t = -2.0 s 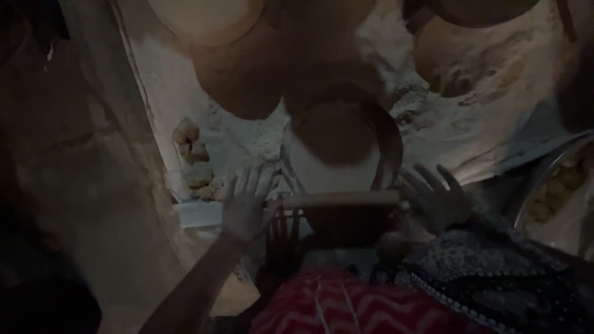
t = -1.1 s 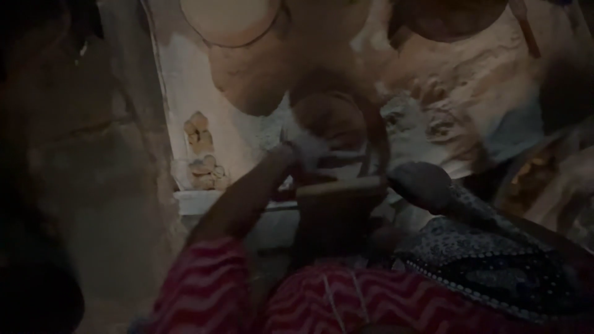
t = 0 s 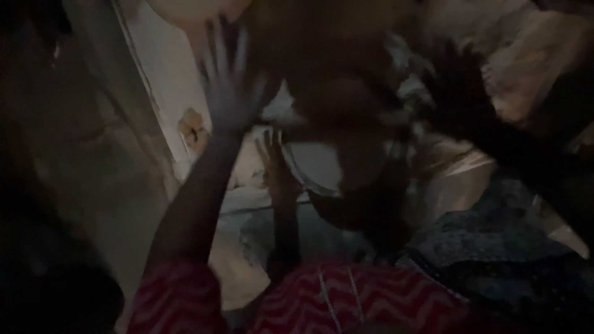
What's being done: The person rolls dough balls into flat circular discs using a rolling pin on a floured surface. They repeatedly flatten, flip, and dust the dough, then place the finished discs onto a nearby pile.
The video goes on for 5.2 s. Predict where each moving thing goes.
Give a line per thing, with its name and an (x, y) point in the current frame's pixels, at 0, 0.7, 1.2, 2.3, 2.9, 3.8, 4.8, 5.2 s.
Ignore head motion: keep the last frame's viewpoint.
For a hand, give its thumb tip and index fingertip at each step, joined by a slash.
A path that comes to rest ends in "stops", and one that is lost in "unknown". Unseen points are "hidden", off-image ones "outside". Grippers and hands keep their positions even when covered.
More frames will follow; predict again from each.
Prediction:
wooden rolling pin: (339, 128) (347, 181) (342, 150) (354, 174) (346, 148) (339, 147) (349, 170) (355, 159)
flat dough disc: (334, 139) (327, 114) (338, 135) (335, 123) (343, 131) (339, 127) (334, 104) (369, 104)
left hand: (269, 85)/(244, 42) (347, 152)/(367, 126) (287, 133)/(262, 91) (323, 168)/(339, 141) (295, 139)/(278, 94) (269, 144)/(260, 113) (295, 100)/(280, 83) (337, 92)/(338, 72)
right hand: (537, 165)/(548, 137) (413, 164)/(409, 160) (414, 131)/(417, 107) (411, 169)/(405, 159) (418, 134)/(416, 122) (407, 140)/(404, 112) (401, 164)/(396, 149) (371, 110)/(356, 94)

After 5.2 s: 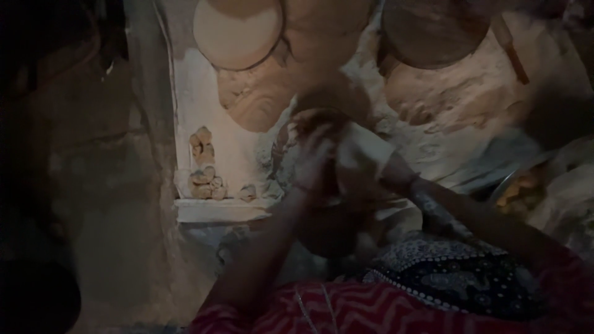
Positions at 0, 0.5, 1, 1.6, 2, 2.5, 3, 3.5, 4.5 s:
flat dough disc: (360, 160) (369, 132) (312, 132) (300, 122) (272, 73) outside outside (255, 10) (255, 10)
left hand: (334, 146)/(336, 130) (352, 121)/(349, 99) (311, 124)/(305, 107) (315, 114)/(304, 88) (284, 59)/(262, 36) outside outside (199, 1)/outside (237, 115)/(226, 97)
right hand: (361, 165)/(350, 150) (348, 123)/(339, 109) (360, 117)/(354, 108) (321, 116)/(309, 83) (392, 109)/(388, 84) (423, 116)/(426, 97) (432, 120)/(436, 102) (435, 119)/(437, 98) (364, 147)/(352, 125)

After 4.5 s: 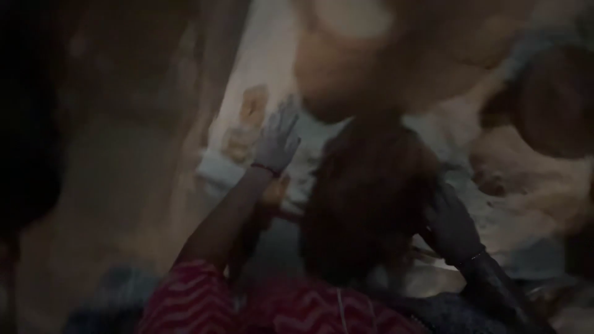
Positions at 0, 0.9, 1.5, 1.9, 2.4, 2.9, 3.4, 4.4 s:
small dough ball: hidden (238, 191) (295, 213) (305, 227) (305, 241) (314, 224) (307, 225) (312, 172)
left hand: (292, 136)/(290, 114) (242, 183)/(240, 181) (292, 173)/(300, 184) (338, 175)/(350, 187) (332, 175)/(355, 184) (319, 176)/(350, 179) (313, 173)/(351, 174) (310, 169)/(301, 154)
right hand: (421, 227)/(420, 201) (410, 241)/(393, 214) (304, 222)/(298, 194) (291, 229)/(282, 193) (280, 225)/(275, 180) (288, 208)/(298, 158) (281, 222)/(281, 169) (477, 208)/(466, 193)

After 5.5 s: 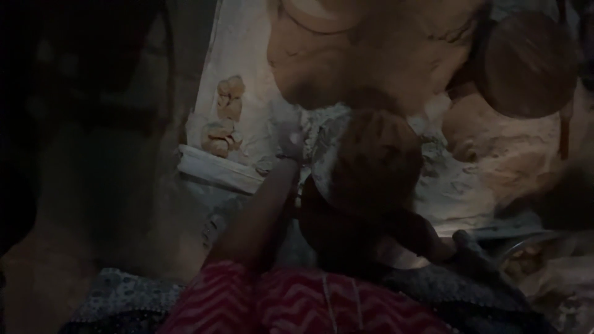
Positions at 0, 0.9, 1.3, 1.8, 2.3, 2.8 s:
wooden rolling pin: (353, 212) (367, 208) (383, 163) (381, 174) (378, 183) (373, 197)
small dough ball: (295, 133) (372, 168) (381, 167) (377, 160) (386, 151) (384, 150)
left hand: (306, 120)/(309, 118) (351, 155)/(346, 116) (326, 145)/(328, 106) (328, 152)/(332, 116) (333, 124)/(332, 83) (327, 162)/(329, 127)
right hand: (394, 229)/(388, 216) (418, 224)/(418, 212) (436, 163)/(451, 132) (440, 162)/(452, 131) (431, 168)/(445, 134) (435, 184)/(445, 151)

